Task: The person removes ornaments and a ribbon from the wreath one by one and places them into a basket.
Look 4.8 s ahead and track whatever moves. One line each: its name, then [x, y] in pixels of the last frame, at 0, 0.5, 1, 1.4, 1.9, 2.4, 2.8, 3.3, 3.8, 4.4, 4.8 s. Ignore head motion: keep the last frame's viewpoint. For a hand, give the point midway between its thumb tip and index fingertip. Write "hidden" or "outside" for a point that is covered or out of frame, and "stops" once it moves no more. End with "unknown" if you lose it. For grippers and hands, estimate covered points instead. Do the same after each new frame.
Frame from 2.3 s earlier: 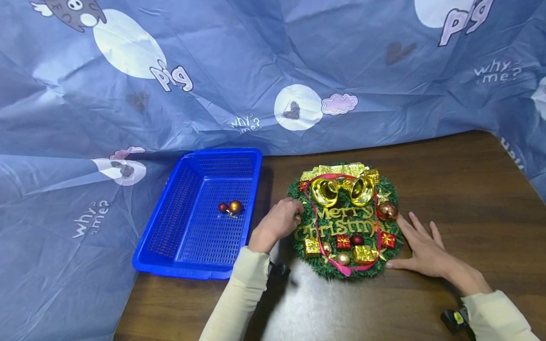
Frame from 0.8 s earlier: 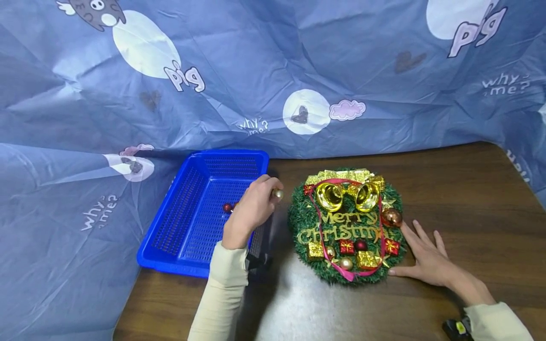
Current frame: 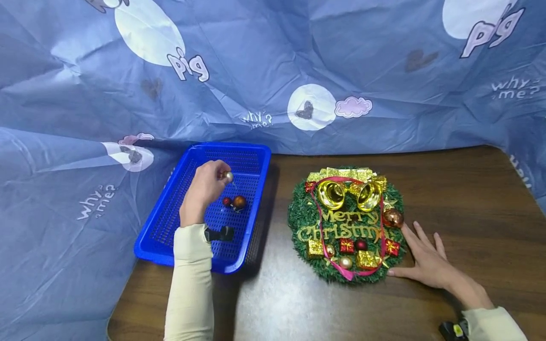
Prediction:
small pale gold bauble: [229, 176] [214, 191] [214, 198] [214, 203] stops
small shiny gold bauble: [329, 250] [329, 250] [329, 250] [329, 250] [329, 250] [329, 250] hidden hidden hidden [333, 232] [322, 217]
left hand: [229, 175] [216, 189] [215, 200] [213, 188] [272, 188] [316, 217] [330, 243] [329, 246] [328, 244] [331, 230] [322, 215]

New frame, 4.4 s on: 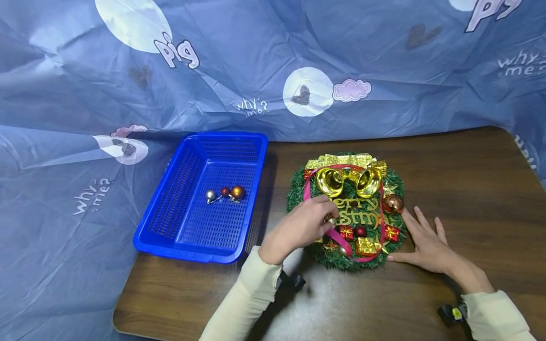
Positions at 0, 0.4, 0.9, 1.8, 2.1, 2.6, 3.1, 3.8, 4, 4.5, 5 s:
small shiny gold bauble: [331, 222] [320, 207] [287, 187] [224, 186] [222, 192] [221, 199] [221, 207] stops
left hand: [329, 219] [319, 205] [286, 185] [225, 184] [223, 189] [224, 201] [222, 206] [224, 197] [234, 196] [267, 203] [313, 228]

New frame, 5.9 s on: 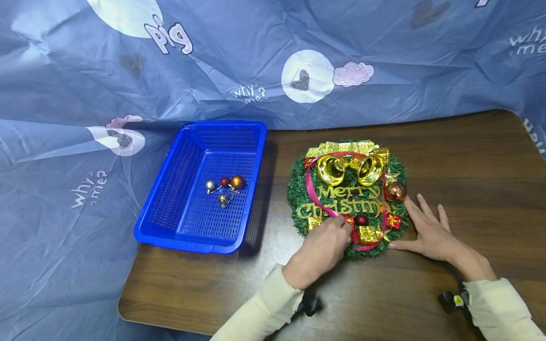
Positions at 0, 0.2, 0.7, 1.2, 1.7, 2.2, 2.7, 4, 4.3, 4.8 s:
matte gold bauble: hidden hidden [349, 241] [338, 224] [307, 200] [242, 168] [220, 168] [228, 206] stops
left hand: [341, 233] [339, 234] [344, 238] [334, 222] [304, 201] [241, 170] [220, 166] [228, 186] [251, 184] [307, 195]

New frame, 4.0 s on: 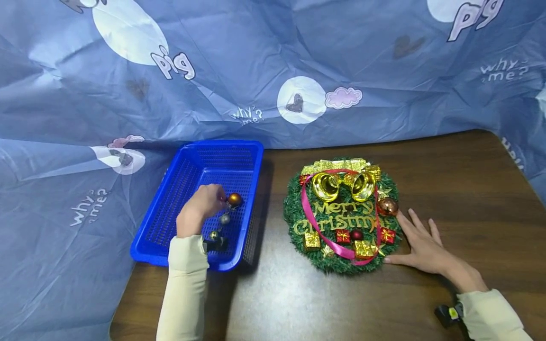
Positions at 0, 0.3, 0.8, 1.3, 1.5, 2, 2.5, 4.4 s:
left hand: [226, 202] [249, 199] [303, 209] [346, 223] [351, 230] [351, 233] [355, 225] unknown

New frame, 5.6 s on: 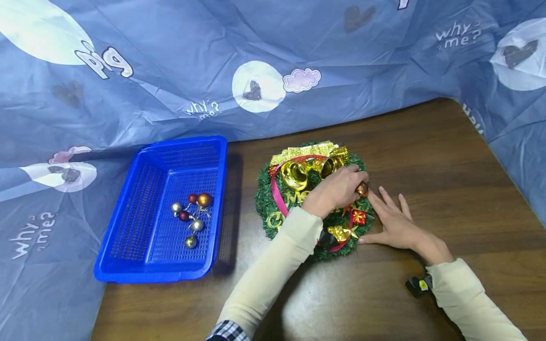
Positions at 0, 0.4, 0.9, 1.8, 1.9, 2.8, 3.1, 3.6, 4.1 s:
large copper bauble: [361, 189] [360, 180] [359, 180] [356, 179] [351, 174] [203, 159] [198, 174] [205, 181] [210, 186]
left hand: [356, 187] [354, 180] [362, 195] [350, 180] [345, 175] [206, 159] [199, 173] [207, 181] [255, 156]

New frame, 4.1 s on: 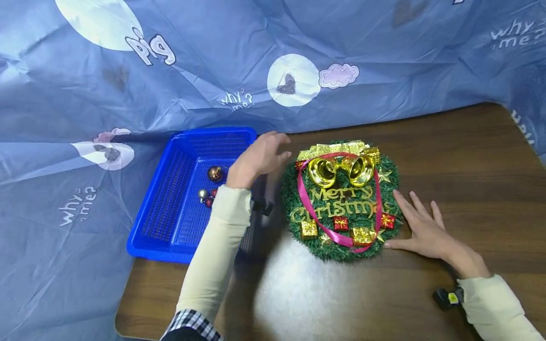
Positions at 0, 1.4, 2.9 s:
pink ribbon: [334, 155] [353, 137] [145, 78]
left hand: [285, 150] [334, 137] [135, 70]

